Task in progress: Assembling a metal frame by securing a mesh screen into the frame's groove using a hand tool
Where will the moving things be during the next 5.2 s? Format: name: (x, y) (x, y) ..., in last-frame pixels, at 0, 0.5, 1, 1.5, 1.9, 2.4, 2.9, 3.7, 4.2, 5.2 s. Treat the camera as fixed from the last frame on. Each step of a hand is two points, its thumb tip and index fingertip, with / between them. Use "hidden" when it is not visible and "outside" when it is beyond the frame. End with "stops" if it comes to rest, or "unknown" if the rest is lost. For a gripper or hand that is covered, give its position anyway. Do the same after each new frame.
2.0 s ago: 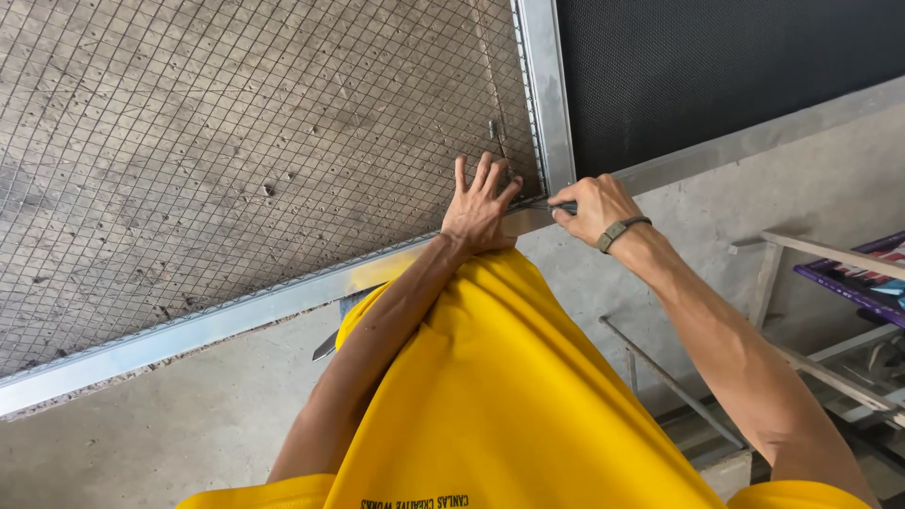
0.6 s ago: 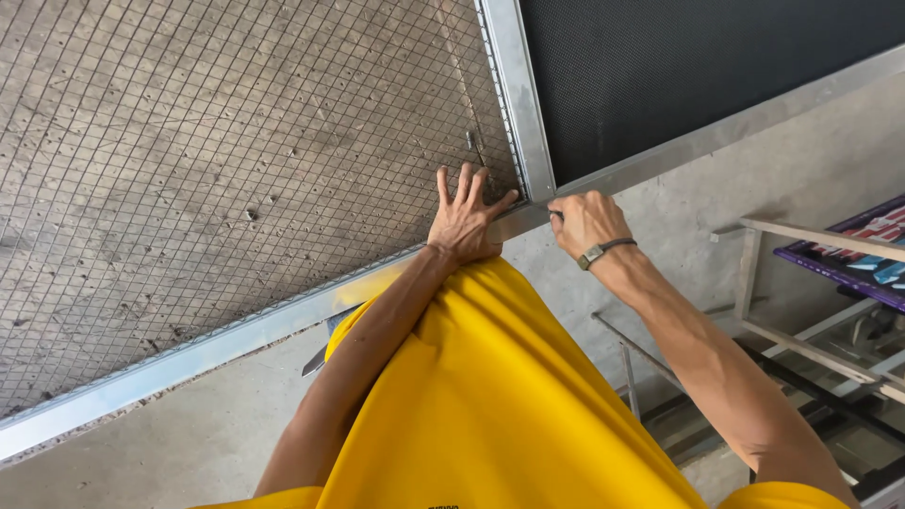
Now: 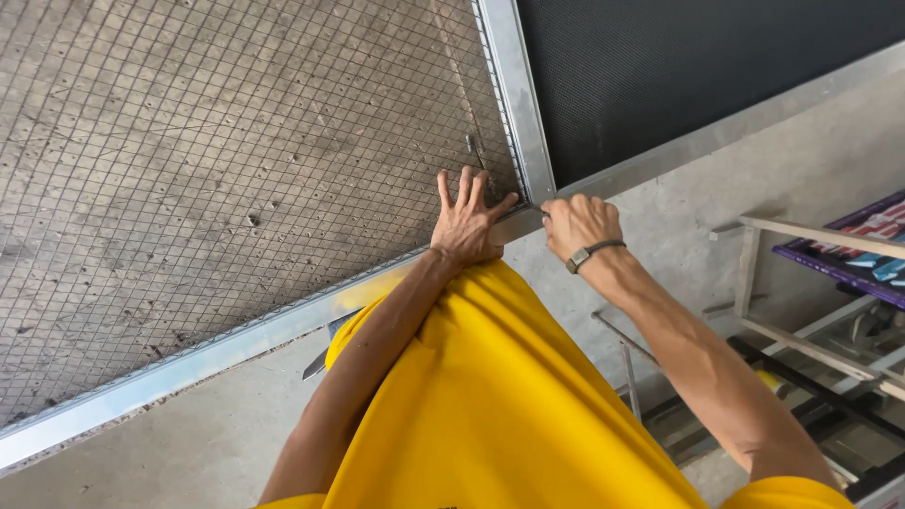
black-handled screwdriver: (542, 212) (557, 202) (545, 239) (541, 236) (543, 235) (544, 229) (566, 230) (544, 220) (543, 210) (531, 199)
right hand: (548, 221)/(547, 214) (563, 210)/(561, 193) (545, 250)/(547, 224) (540, 251)/(542, 225) (541, 249)/(545, 225) (544, 243)/(546, 216) (562, 239)/(565, 208) (543, 228)/(544, 204) (540, 218)/(539, 196) (527, 205)/(528, 184)

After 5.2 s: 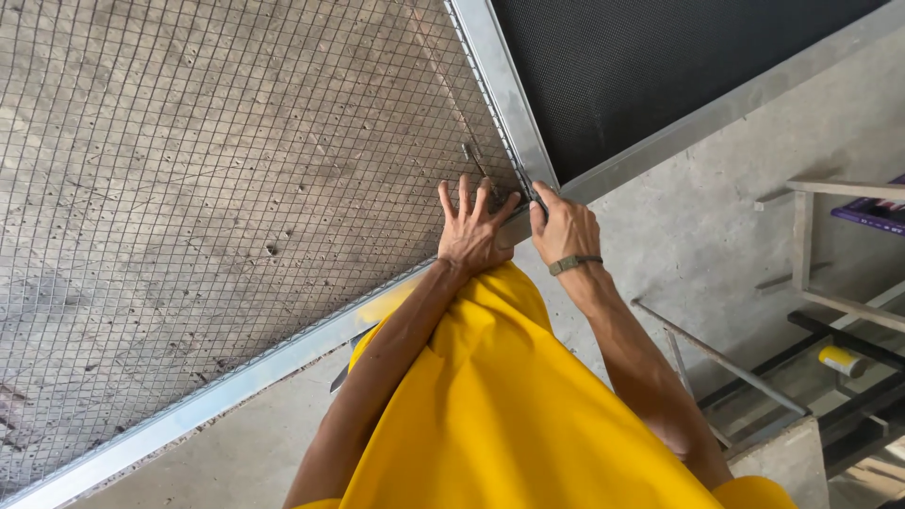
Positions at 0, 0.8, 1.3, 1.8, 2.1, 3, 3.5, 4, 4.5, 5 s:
black-handled screwdriver: (537, 199) (538, 191) (561, 206) (570, 186) (593, 158) (655, 118) stops
left hand: (505, 251)/(515, 199) (512, 255)/(517, 195) (518, 252)/(507, 183) (462, 196)/(448, 145) (483, 206)/(478, 166) (693, 380)/(666, 372) (668, 369)/(638, 363) (653, 362)/(627, 360) (648, 358)/(624, 356) (640, 350)/(615, 342)
right hand: (534, 206)/(534, 184) (535, 195)/(533, 169) (560, 217)/(566, 195) (556, 193)/(556, 199) (586, 163)/(577, 166) (648, 115)/(646, 122) stops

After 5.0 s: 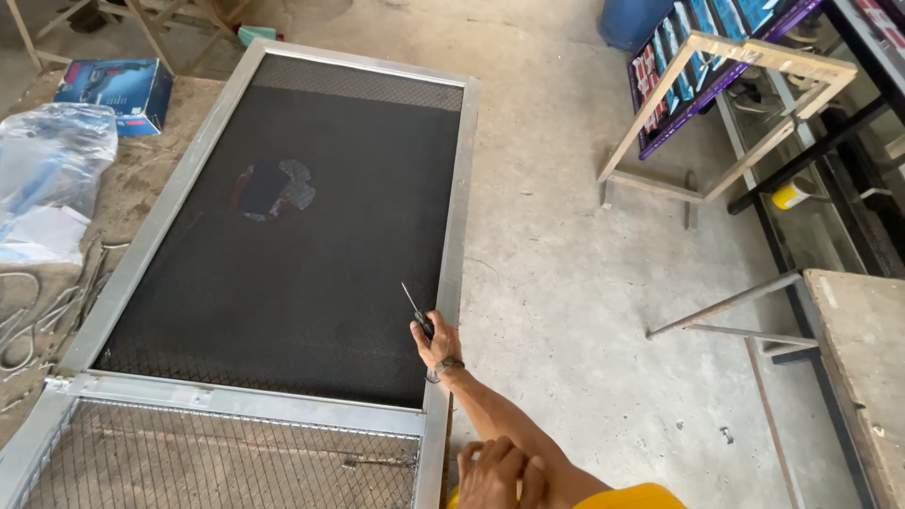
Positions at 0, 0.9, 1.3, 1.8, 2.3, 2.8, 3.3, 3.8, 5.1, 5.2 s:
black-handled screwdriver: (419, 315) (419, 317) (429, 309) (358, 408) (413, 456) (423, 489) (441, 419) (428, 431) (422, 446) (422, 444)
left hand: (535, 460)/(526, 471) (539, 461)/(540, 464) (413, 495)/(417, 495) outside outside outside/(351, 507) outside/(361, 504) outside/(363, 505) stops
right hand: (412, 321)/(423, 316) (411, 323)/(423, 320) (418, 315)/(427, 314) (367, 414)/(354, 399) (418, 459)/(404, 454) (422, 496)/(417, 486) (442, 425)/(438, 415) (433, 434)/(424, 428) (427, 446)/(427, 445) (427, 444)/(427, 445)

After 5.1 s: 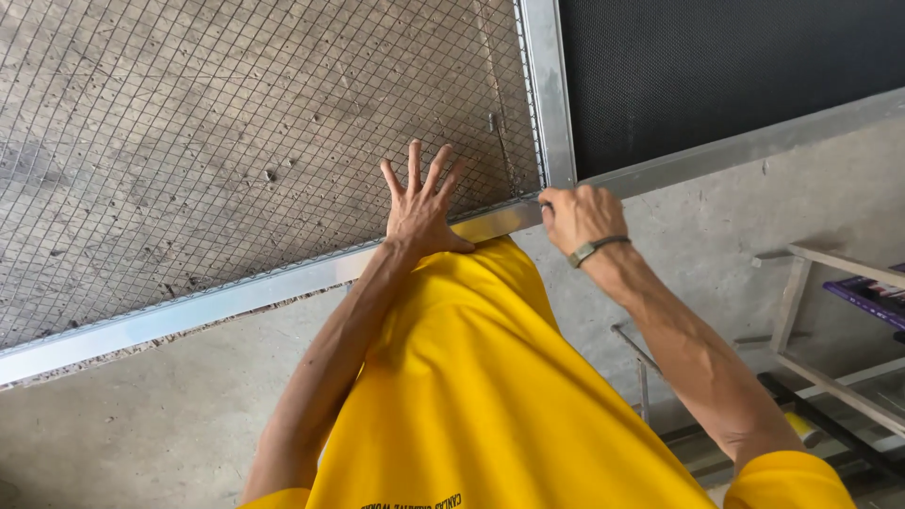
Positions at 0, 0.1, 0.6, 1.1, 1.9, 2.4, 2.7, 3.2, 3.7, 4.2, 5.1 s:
black-handled screwdriver: (543, 204) (545, 202) (569, 193) (561, 199) (579, 186) (567, 195) (545, 206) (539, 211) (534, 212) (521, 218) (511, 219)
right hand: (548, 210)/(544, 207) (550, 209)/(544, 207) (565, 196)/(558, 192) (555, 206)/(551, 204) (575, 197)/(568, 186) (566, 200)/(558, 191) (549, 221)/(549, 217) (538, 214)/(532, 207) (530, 213)/(522, 210) (518, 215)/(513, 212) (508, 214)/(502, 211)

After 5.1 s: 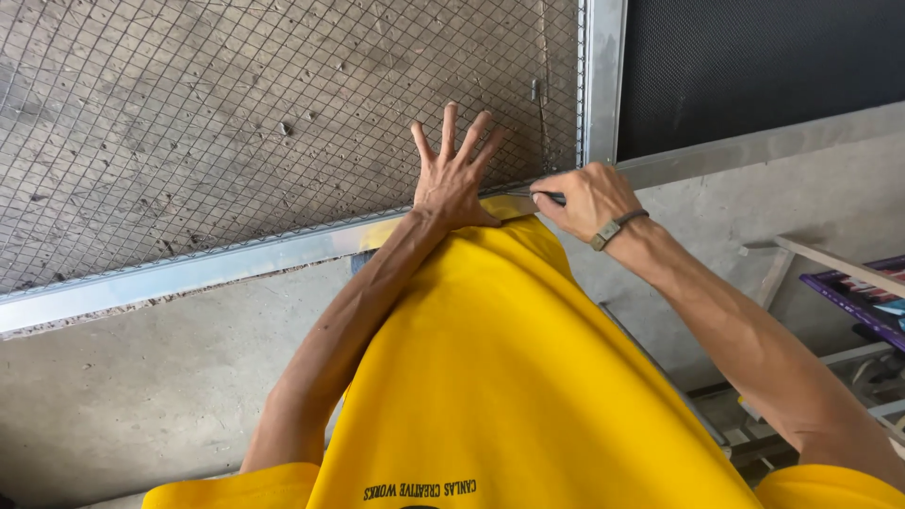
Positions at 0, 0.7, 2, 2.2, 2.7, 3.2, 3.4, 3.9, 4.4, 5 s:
black-handled screwdriver: (543, 197) (532, 201) (518, 204) (512, 202) (507, 202) (510, 205) (505, 204) (476, 202) (481, 204) (484, 208)
left hand: (499, 225)/(501, 133) (480, 228)/(485, 141) (469, 236)/(458, 162) (470, 233)/(456, 161) (467, 230)/(455, 159) (465, 228)/(457, 160) (466, 228)/(456, 161) (467, 231)/(456, 162) (466, 233)/(455, 164) (470, 236)/(459, 157)
right hand: (541, 191)/(534, 187) (527, 196)/(517, 190) (513, 202)/(499, 192) (503, 201)/(493, 191) (506, 199)/(493, 190) (505, 202)/(493, 193) (501, 203)/(493, 197) (483, 210)/(488, 215) (484, 205)/(477, 200) (482, 207)/(479, 197)

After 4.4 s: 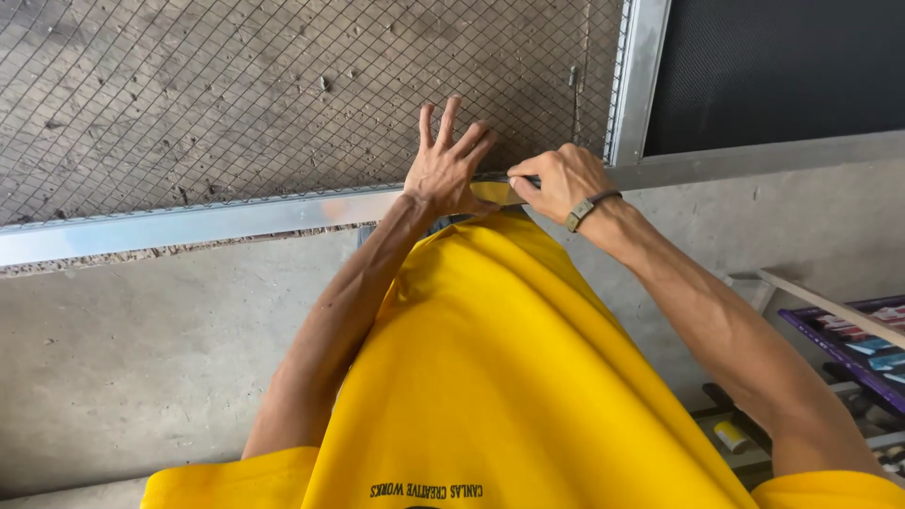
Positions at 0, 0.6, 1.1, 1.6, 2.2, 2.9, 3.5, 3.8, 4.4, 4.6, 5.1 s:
black-handled screwdriver: (518, 177) (519, 182) (507, 181) (522, 182) (521, 183) (479, 201) (480, 190) (466, 156) (338, 173) (178, 227) outside
left hand: (495, 209)/(493, 137) (498, 213)/(496, 131) (498, 217)/(495, 132) (502, 217)/(496, 131) (481, 220)/(479, 138) (360, 235)/(339, 152) (328, 242)/(267, 151) (270, 253)/(186, 161) (163, 260)/(56, 174) (50, 274)/outside (50, 269)/outside
right hand: (522, 177)/(512, 174) (519, 180)/(515, 172) (512, 183)/(511, 179) (515, 179)/(509, 175) (513, 187)/(512, 176) (479, 210)/(475, 190) (479, 205)/(490, 182) (470, 168)/(479, 146) (336, 189)/(346, 162) (170, 241)/(179, 204) outside/(5, 232)

